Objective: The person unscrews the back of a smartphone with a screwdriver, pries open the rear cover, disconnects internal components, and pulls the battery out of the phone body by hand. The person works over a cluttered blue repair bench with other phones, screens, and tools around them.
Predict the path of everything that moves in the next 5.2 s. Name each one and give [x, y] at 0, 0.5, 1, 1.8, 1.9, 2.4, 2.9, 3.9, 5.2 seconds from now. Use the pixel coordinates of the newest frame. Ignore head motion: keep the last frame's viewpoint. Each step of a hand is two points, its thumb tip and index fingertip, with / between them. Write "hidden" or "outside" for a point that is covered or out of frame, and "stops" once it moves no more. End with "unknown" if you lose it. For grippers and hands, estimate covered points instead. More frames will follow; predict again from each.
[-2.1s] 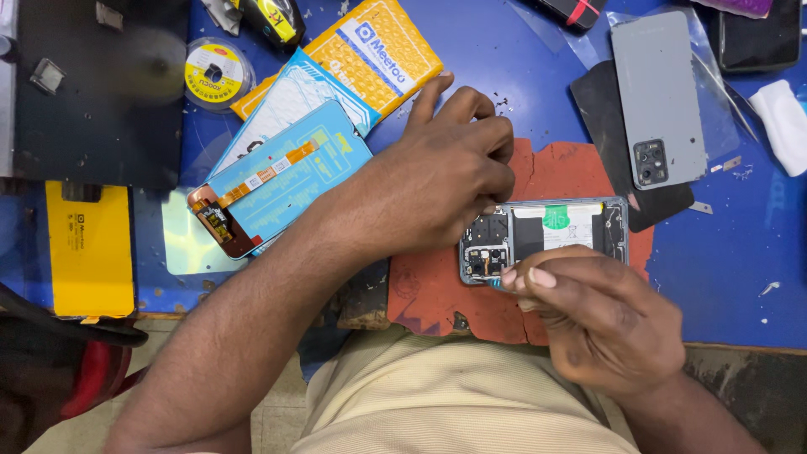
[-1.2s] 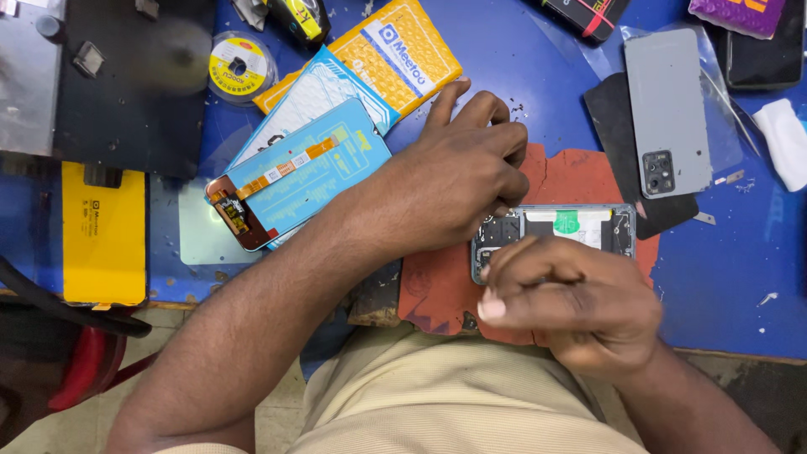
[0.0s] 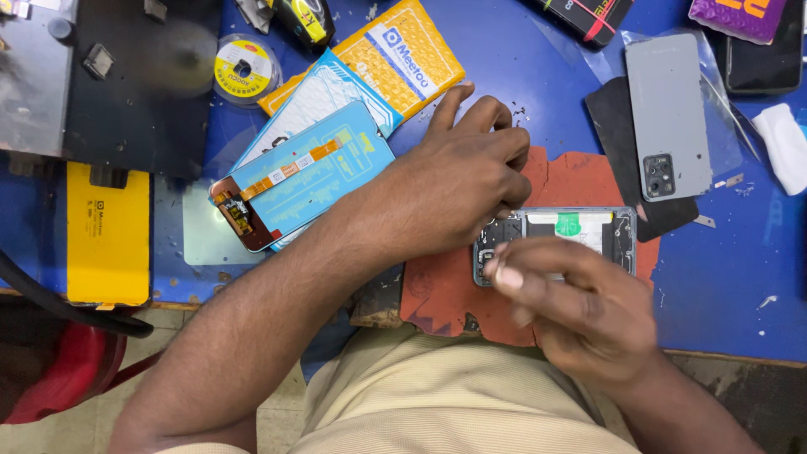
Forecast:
smartphone body with battery: [555, 233] [559, 238] [556, 231] [556, 231] [556, 231] [556, 231] [556, 231] [556, 231] [546, 203]
light blue phone frame: [555, 233] [559, 238] [556, 231] [556, 231] [556, 231] [556, 231] [556, 231] [556, 231] [546, 203]
teal screwdriver: hidden [574, 263] [546, 258] hidden hidden hidden hidden [691, 214] hidden
left hand: [503, 213]/[504, 210] [498, 256]/[513, 245] [505, 127]/[497, 108] [470, 99]/[497, 81] [462, 83]/[485, 79] [490, 141]/[506, 134] [488, 189]/[501, 184] [471, 65]/[498, 54] outside
right hand: [525, 293]/[509, 276] [586, 265]/[619, 244] [556, 263]/[565, 238] [533, 303]/[516, 282] [538, 286]/[519, 285] [540, 286]/[520, 279] [548, 271]/[536, 254] [684, 222]/[709, 204] [581, 222]/[557, 177]

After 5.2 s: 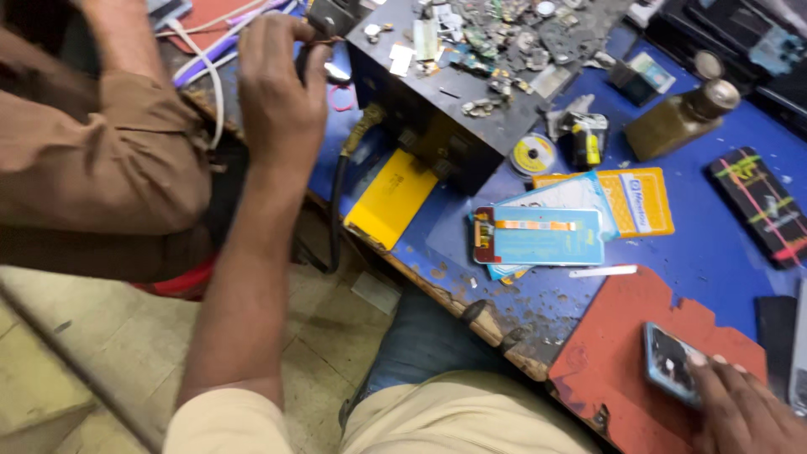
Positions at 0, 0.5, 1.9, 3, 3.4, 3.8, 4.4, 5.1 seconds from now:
smartphone body with battery: [681, 368] [657, 335] [427, 180] [426, 193] [445, 220] [546, 308] [739, 426] [768, 444]
light blue phone frame: [681, 368] [657, 335] [428, 149] [421, 151] [431, 169] hidden hidden hidden
SIM ejector pin on orange band: [325, 43] hidden [328, 103] [338, 116] [295, 109] hidden hidden hidden
left hand: [321, 49]/[303, 37] [343, 150]/[350, 126] [316, 109]/[327, 95] [334, 132]/[335, 121] [324, 133]/[323, 95] [479, 260]/[483, 250] [687, 341]/[685, 331] [718, 349]/[740, 353]
right hand: [699, 405]/[696, 353] [647, 337]/[649, 315] [444, 209]/[450, 172] [447, 213]/[446, 169] [476, 245]/[473, 191] [571, 348]/[575, 293] [725, 441]/[722, 378] outside/[742, 398]

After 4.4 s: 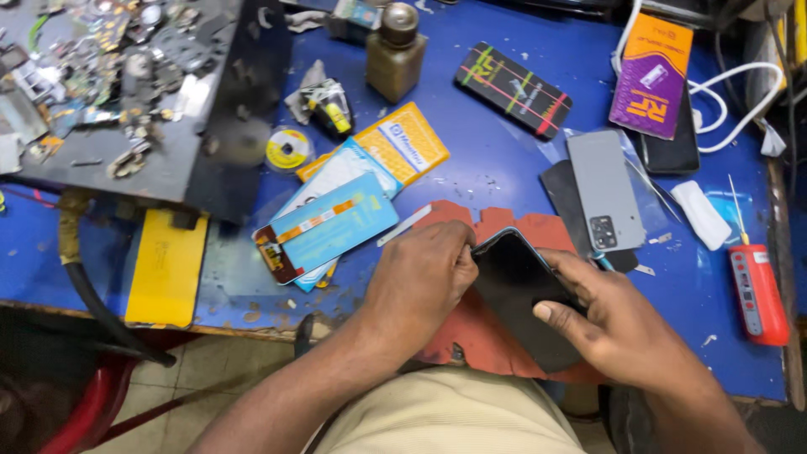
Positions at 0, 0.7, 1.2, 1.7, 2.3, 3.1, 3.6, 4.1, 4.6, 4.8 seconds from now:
smartphone body with battery: [530, 300] [561, 296] [570, 286] [585, 275] [504, 266] [491, 263] [491, 266] [504, 260] [511, 262] [511, 267]
SIM card tray: hidden [509, 245] [493, 172] [487, 160] [479, 144] stops
left hand: [470, 251]/[465, 244] [505, 239]/[522, 233] [485, 167]/[491, 168] [482, 142]/[484, 137] [504, 243]/[465, 195] [486, 243]/[445, 203] [492, 249]/[450, 205] [508, 263]/[468, 211] [522, 293]/[492, 227] [531, 287]/[500, 240]
right hand: [538, 311]/[524, 258] [580, 304]/[555, 260] [591, 291]/[578, 245] [603, 287]/[593, 239] [536, 314]/[558, 237] [552, 319]/[587, 262] [555, 316]/[573, 264] [555, 299]/[568, 241] [534, 274]/[550, 235] [530, 272]/[553, 232]

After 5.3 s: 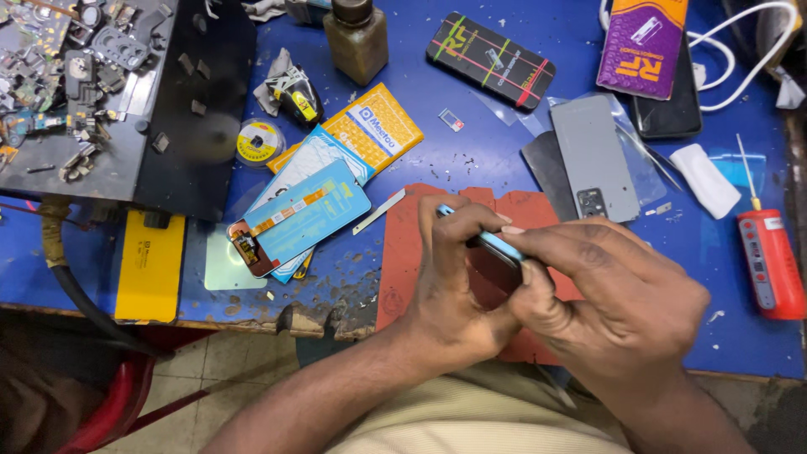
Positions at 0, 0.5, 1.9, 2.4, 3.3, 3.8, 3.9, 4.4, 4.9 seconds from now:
smartphone body with battery: [492, 250] [508, 260] [486, 235] [457, 241] [463, 245] [485, 271] [500, 282] stops
light blue phone frame: [494, 242] [515, 258] [491, 225] [459, 234] [463, 238] [482, 270] [498, 280] [501, 279] [495, 278]
left hand: [531, 279]/[495, 220] [488, 269]/[520, 225] [447, 208]/[413, 158] [460, 237]/[422, 193] [504, 268]/[449, 213] [528, 324]/[561, 343] [524, 339]/[560, 320] [452, 308]/[489, 224] [455, 314]/[486, 220]
right hand: [512, 254]/[524, 231] [544, 271]/[547, 251] [580, 264]/[575, 252] [518, 274]/[500, 242] [489, 250]/[484, 207] [537, 307]/[545, 282] [564, 302]/[561, 284] [584, 312]/[558, 287] [515, 330]/[517, 248]

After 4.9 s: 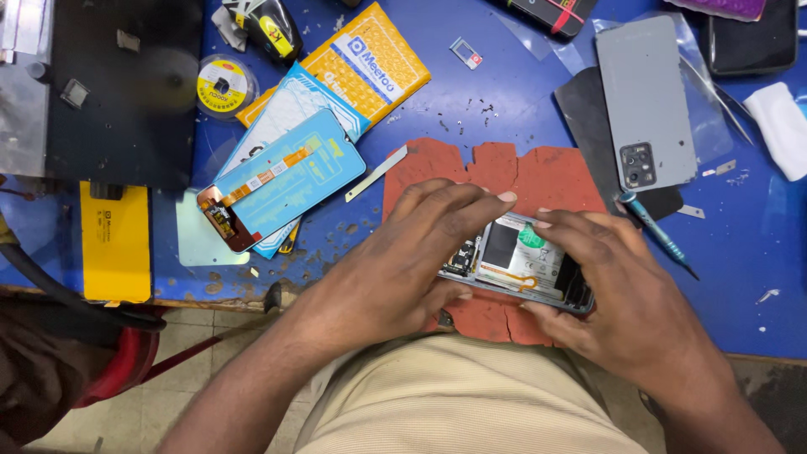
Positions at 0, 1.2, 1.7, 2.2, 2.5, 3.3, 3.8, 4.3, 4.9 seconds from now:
smartphone body with battery: [514, 259] [513, 254] [513, 252] [509, 250] [505, 250] [506, 248] [511, 248] [505, 251] [498, 252]
light blue phone frame: [514, 259] [504, 248] [506, 248] [513, 247] [516, 247] [510, 244] [518, 242] [671, 98] [671, 104]
black motherboard cover: hidden hidden hidden [435, 239] [418, 220] [374, 203] stops
left hand: [465, 300]/[510, 194] [469, 256]/[493, 240] [475, 243]/[476, 236] [439, 219]/[480, 207] [365, 207]/[398, 207] [455, 287]/[461, 238] [450, 281]/[457, 224] [455, 288]/[462, 204] [454, 287]/[462, 192]
right hand: [533, 313]/[542, 222] [512, 312]/[570, 234] [511, 310]/[570, 224] [518, 314]/[578, 222] [524, 316]/[586, 220] [516, 312]/[571, 222] [525, 313]/[588, 216] [656, 157]/[756, 66] [540, 245]/[511, 226]

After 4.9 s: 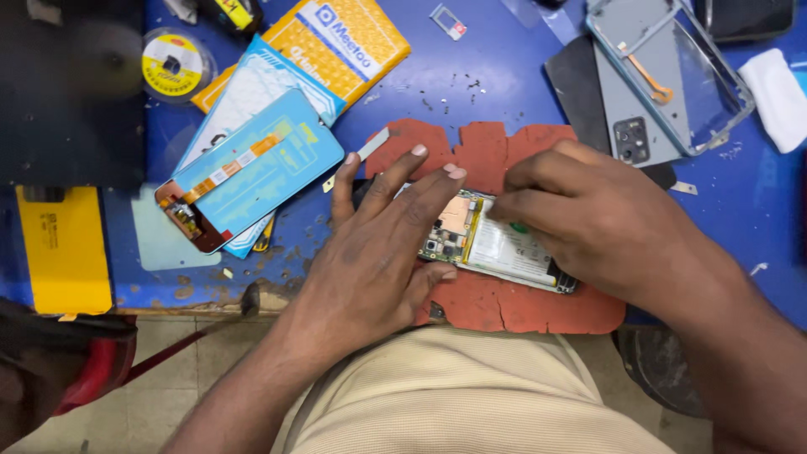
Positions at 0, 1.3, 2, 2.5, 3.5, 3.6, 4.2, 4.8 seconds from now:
left hand: [447, 279]/[453, 178] [444, 274]/[440, 162] [438, 274]/[441, 164] [438, 275]/[439, 164] [450, 271]/[447, 169] stops
right hand: [534, 230]/[505, 212] [508, 202]/[458, 189] [537, 211]/[484, 197] [484, 202]/[457, 185] [596, 249]/[568, 236] [599, 240]/[571, 224] [601, 254]/[568, 235] [588, 255]/[564, 232]

